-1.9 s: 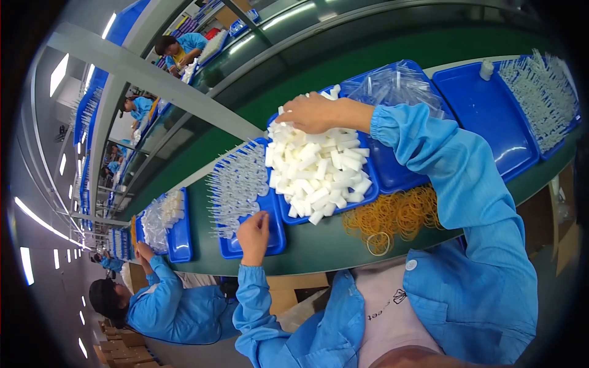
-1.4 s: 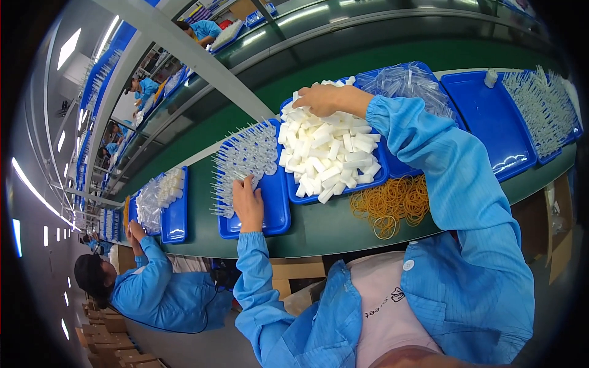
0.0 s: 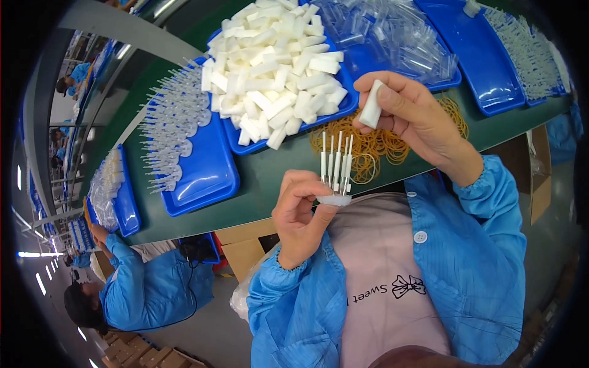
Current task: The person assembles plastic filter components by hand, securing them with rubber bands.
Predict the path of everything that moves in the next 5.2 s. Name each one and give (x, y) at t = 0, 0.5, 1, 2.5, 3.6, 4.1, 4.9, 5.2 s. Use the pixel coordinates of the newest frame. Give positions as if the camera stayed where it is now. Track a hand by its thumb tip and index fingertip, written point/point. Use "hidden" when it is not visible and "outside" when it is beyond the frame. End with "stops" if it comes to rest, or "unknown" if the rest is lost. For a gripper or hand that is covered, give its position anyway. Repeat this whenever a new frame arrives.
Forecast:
white plastic base with prongs: (335, 187) (357, 183) (354, 179) (340, 202) (338, 206) (325, 202) (313, 213) (317, 210)
white foam sleeve: (372, 104) (377, 113) (376, 113) (366, 167) (355, 177) (333, 186) (315, 201) (319, 198)
left hand: (334, 201)/(325, 191) (358, 199)/(353, 187) (352, 190)/(344, 183) (340, 210)/(328, 198) (337, 213)/(327, 203) (325, 206)/(311, 195) (310, 216)/(297, 202) (315, 213)/(300, 200)
right hand: (382, 88)/(357, 87) (383, 98)/(369, 97) (377, 99)/(368, 100) (360, 146)/(361, 147) (365, 168)/(357, 163) (338, 178)/(330, 173) (334, 199)/(316, 185) (335, 196)/(322, 184)

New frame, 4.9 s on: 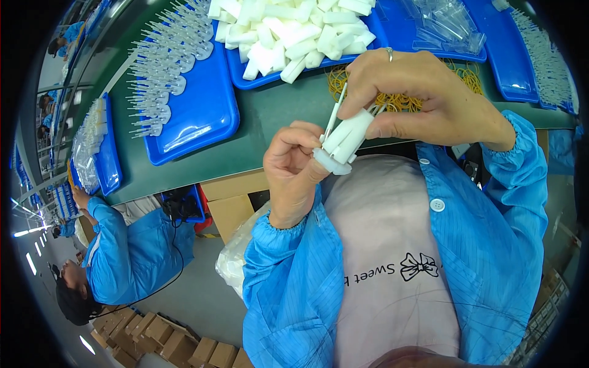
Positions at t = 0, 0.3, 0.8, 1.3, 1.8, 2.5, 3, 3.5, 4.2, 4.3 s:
white plastic base with prongs: (334, 157) (338, 154) (266, 130) (272, 131) (322, 129) (326, 134) (275, 139) (290, 148) (319, 154) (319, 155)
white foam sleeve: (348, 136) (351, 135) (260, 106) (267, 107) (334, 110) (344, 121) hidden hidden hidden hidden
white foam sleeve: hidden hidden hidden (329, 48) (334, 46) (334, 108) (271, 115) (300, 129) (333, 137) (333, 137)
white foam sleeve: (293, 70) (293, 70) (293, 70) (293, 70) (293, 70) (293, 70) (293, 70) (307, 64) (332, 91) (332, 92)
left hand: (331, 160)/(315, 142) (336, 158)/(318, 141) (256, 139)/(243, 126) (265, 140)/(247, 125) (321, 140)/(319, 129) (323, 137)/(304, 117) (266, 149)/(250, 135) (282, 157)/(275, 148) (317, 160)/(314, 154) (318, 160)/(315, 155)
right hand: (371, 137)/(352, 117) (371, 134)/(357, 118) (339, 58)/(318, 37) (337, 46)/(326, 36) (339, 21)/(321, 35) (332, 99)/(335, 98) (314, 82)/(298, 75) (311, 70)/(313, 62) (322, 84)/(331, 79) (323, 86)/(333, 82)

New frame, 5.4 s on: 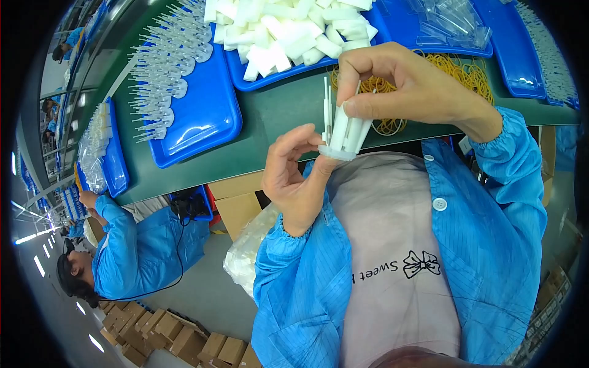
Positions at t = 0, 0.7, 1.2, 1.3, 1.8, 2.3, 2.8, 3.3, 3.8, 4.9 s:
white plastic base with prongs: (338, 149) (317, 133) (327, 136) (330, 138) (333, 134) (339, 140) (350, 155) (343, 150) (320, 128) (353, 145)
white foam sleeve: (346, 127) (315, 107) hidden hidden hidden hidden hidden hidden hidden hidden
white foam sleeve: hidden hidden (341, 36) (335, 43) (338, 67) (351, 76) (359, 116) (347, 122) hidden hidden
left hand: (335, 152)/(309, 126) (311, 141)/(297, 128) (317, 146)/(311, 133) (320, 144)/(315, 132) (327, 143)/(329, 129) (336, 162)/(350, 143) (343, 161)/(346, 158) (337, 146)/(307, 127) (310, 136)/(300, 126) (345, 164)/(355, 150)
right hand: (352, 116)/(354, 112) (331, 58)/(325, 44) (344, 11)/(333, 18) (338, 17)/(323, 22) (337, 45)/(318, 45) (346, 64)/(337, 55) (354, 104)/(357, 100) (345, 132)/(346, 109) (337, 61)/(332, 43) (354, 80)/(368, 93)

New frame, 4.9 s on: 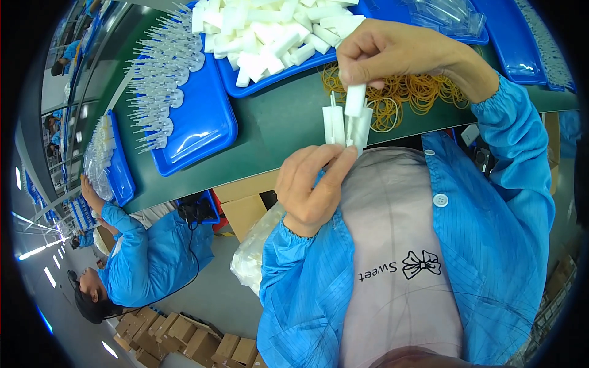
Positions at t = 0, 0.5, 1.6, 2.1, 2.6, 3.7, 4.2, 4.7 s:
white plastic base with prongs: (346, 144) (348, 149) (355, 161) (332, 150) (326, 141) (277, 120) (283, 120) (337, 128)
white foam sleeve: (355, 98) (350, 121) (355, 139) hidden hidden hidden hidden hidden
clear plastic tube: hidden hidden hidden hidden hidden hidden (427, 8) (425, 86)
left hand: (339, 164)/(348, 150) (340, 169)/(349, 152) (349, 168)/(342, 165) (358, 175)/(306, 131) (342, 159)/(303, 128) (266, 135)/(258, 106) (271, 134)/(266, 108) (344, 143)/(297, 116)
right hand: (340, 80)/(357, 91) (344, 102)/(365, 99) (359, 126)/(369, 126) (364, 129)/(368, 118) (356, 149)/(343, 132) (415, 42)/(405, 24) (422, 23)/(412, 3) (427, 107)/(415, 64)

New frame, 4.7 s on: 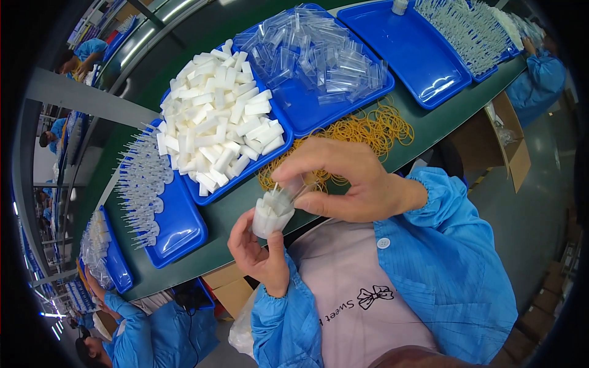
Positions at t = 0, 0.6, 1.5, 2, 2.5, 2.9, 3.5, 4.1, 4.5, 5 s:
white plastic base with prongs: (271, 220) (283, 214) (289, 210) (285, 213) (285, 210) (283, 207) (286, 209) (285, 196) (284, 200) (289, 200)
clear plastic tube: (294, 187) (301, 177) (298, 171) (301, 182) (312, 184) (314, 187) (313, 184) (307, 172) (308, 170) (303, 170)
left hand: (277, 229)/(241, 218) (278, 223)/(257, 197) (298, 220)/(269, 197) (298, 218)/(273, 204) (296, 217)/(281, 203) (296, 213)/(288, 202) (297, 212)/(284, 195) (283, 212)/(264, 195) (280, 215)/(262, 199) (290, 213)/(272, 199)
right hand: (304, 199)/(279, 178) (313, 182)/(293, 159) (310, 174)/(291, 147) (309, 189)/(297, 162) (310, 192)/(322, 174) (306, 171)/(331, 176) (301, 168)/(322, 178) (314, 163)/(304, 145) (322, 163)/(310, 147) (308, 170)/(303, 159)

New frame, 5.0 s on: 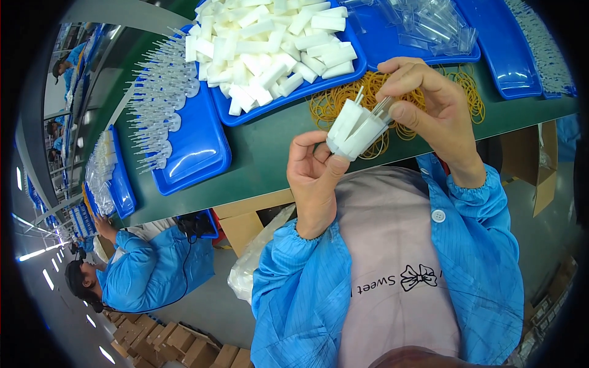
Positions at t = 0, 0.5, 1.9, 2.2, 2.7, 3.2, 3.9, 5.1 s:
white plastic base with prongs: (348, 141) (347, 142) (342, 142) (350, 147) (352, 144) (357, 144) (363, 144) (355, 137)
clear plastic tube: (382, 109) (374, 119) hidden hidden hidden hidden hidden hidden
clear plastic tube: hidden hidden (382, 51) (406, 87) (398, 83) (396, 97) (391, 101) (385, 98)
left hand: (346, 157)/(325, 134) (347, 158)/(327, 138) (341, 161)/(317, 139) (353, 169)/(323, 145) (353, 167)/(325, 131) (357, 168)/(336, 129) (354, 171)/(350, 133) (347, 160)/(344, 126)
right hand: (390, 111)/(386, 97) (376, 128)/(374, 115) (397, 50)/(379, 38) (409, 78)/(405, 77) (399, 83)/(396, 68) (397, 91)/(393, 80) (386, 105)/(391, 94) (380, 96)/(383, 94)

